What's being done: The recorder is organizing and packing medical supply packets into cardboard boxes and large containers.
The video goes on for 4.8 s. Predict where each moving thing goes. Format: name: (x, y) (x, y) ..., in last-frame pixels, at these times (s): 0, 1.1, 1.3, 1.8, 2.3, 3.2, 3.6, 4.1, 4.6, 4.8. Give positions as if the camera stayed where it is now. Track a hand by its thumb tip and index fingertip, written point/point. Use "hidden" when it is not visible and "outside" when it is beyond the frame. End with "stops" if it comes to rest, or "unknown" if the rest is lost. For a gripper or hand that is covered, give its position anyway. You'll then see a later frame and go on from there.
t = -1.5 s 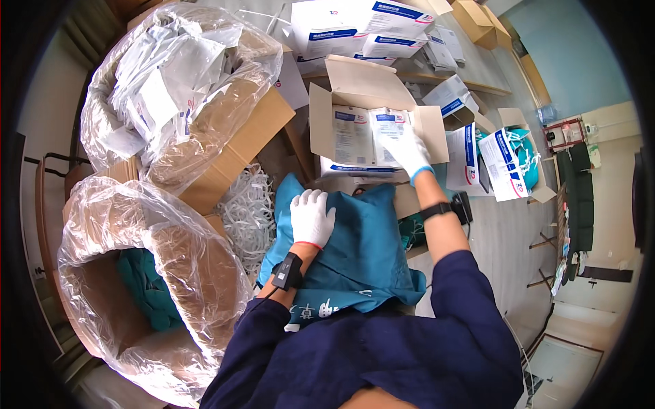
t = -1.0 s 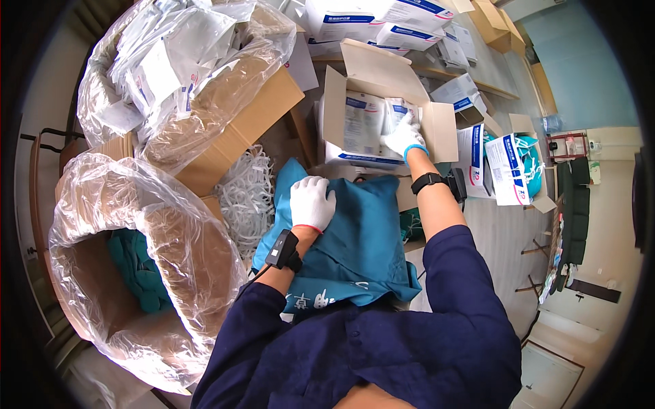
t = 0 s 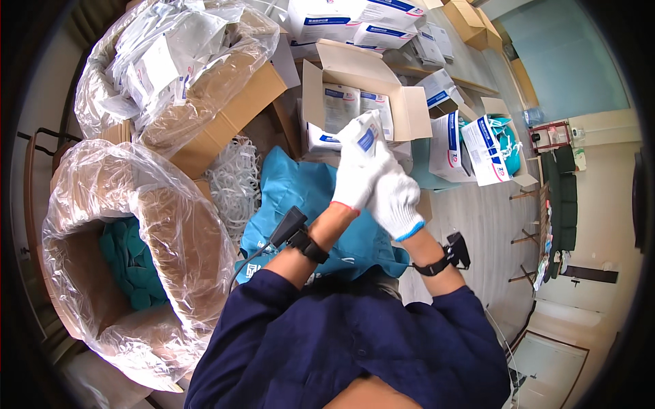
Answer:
bunch of white and blue face mask packets: (364, 139) (311, 242) (317, 248) (323, 256) (317, 248) (327, 246) (312, 250) (310, 255) (314, 262) (317, 266)
left hand: (379, 160)/(362, 135) (331, 235)/(337, 204) (331, 235)/(326, 209) (337, 239)/(331, 228) (349, 255)/(339, 253) (391, 312)/(382, 309) (327, 216)/(324, 205) (323, 232)/(316, 218) (325, 241)/(314, 229) (329, 241)/(319, 234)
right hand: (368, 180)/(379, 147) (497, 153)/(488, 132) (361, 196)/(357, 185) (350, 234)/(349, 221) (353, 250)/(356, 249) (347, 227)/(354, 228) (345, 241)/(353, 234) (348, 232)/(355, 211) (342, 237)/(345, 223) (341, 243)/(345, 231)

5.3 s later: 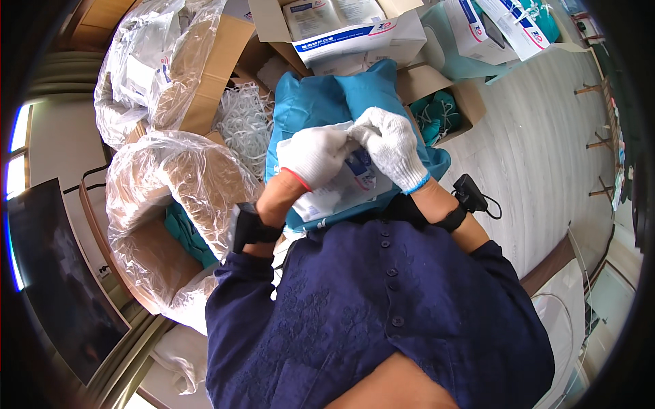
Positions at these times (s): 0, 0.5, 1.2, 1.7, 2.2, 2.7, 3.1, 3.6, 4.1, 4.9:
bunch of white and blue face mask packets: (337, 177) (326, 160) (340, 175) (342, 182) (348, 185) (327, 179) (333, 182) (343, 190) (370, 205) (334, 201)
left hand: (354, 146)/(343, 149) (383, 198)/(374, 197) (340, 134)/(335, 127) (350, 139)/(341, 133) (376, 160)/(357, 162) (327, 131)/(314, 137) (331, 134)/(319, 139) (347, 137)/(347, 140) (363, 170)/(356, 176) (332, 123)/(327, 137)
right hand: (352, 133)/(356, 131) (359, 131)/(369, 132) (374, 140)/(372, 137) (356, 133)/(358, 131) (358, 112)/(367, 115) (360, 132)/(366, 125) (331, 122)/(334, 117) (342, 112)/(350, 114) (360, 105)/(371, 108) (338, 196)/(336, 153)

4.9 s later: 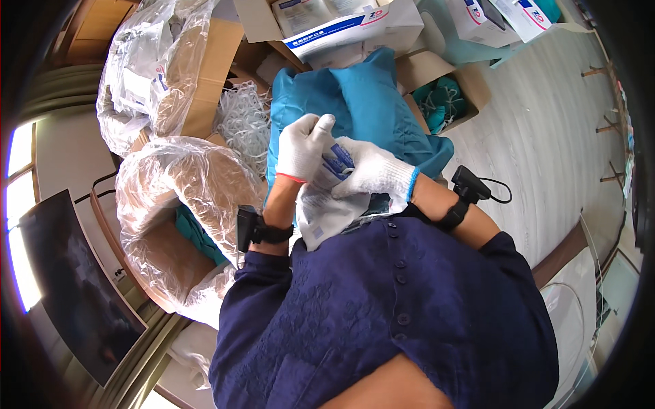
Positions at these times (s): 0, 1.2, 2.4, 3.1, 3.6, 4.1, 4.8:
bunch of white and blue face mask packets: (336, 196) (443, 115) (465, 101) (485, 101) (517, 131) (509, 168) (505, 132)
left hand: (328, 119)/(326, 132) (437, 95)/(435, 101) (412, 73)/(408, 70) (409, 73)/(407, 72) (492, 90)/(498, 80) (519, 140)/(514, 116) (480, 114)/(481, 97)
right hand: (339, 191)/(336, 148) (454, 133)/(464, 109) (475, 112)/(478, 123) (500, 120)/(494, 129) (515, 138)/(512, 124) (491, 151)/(499, 137) (516, 148)/(514, 146)

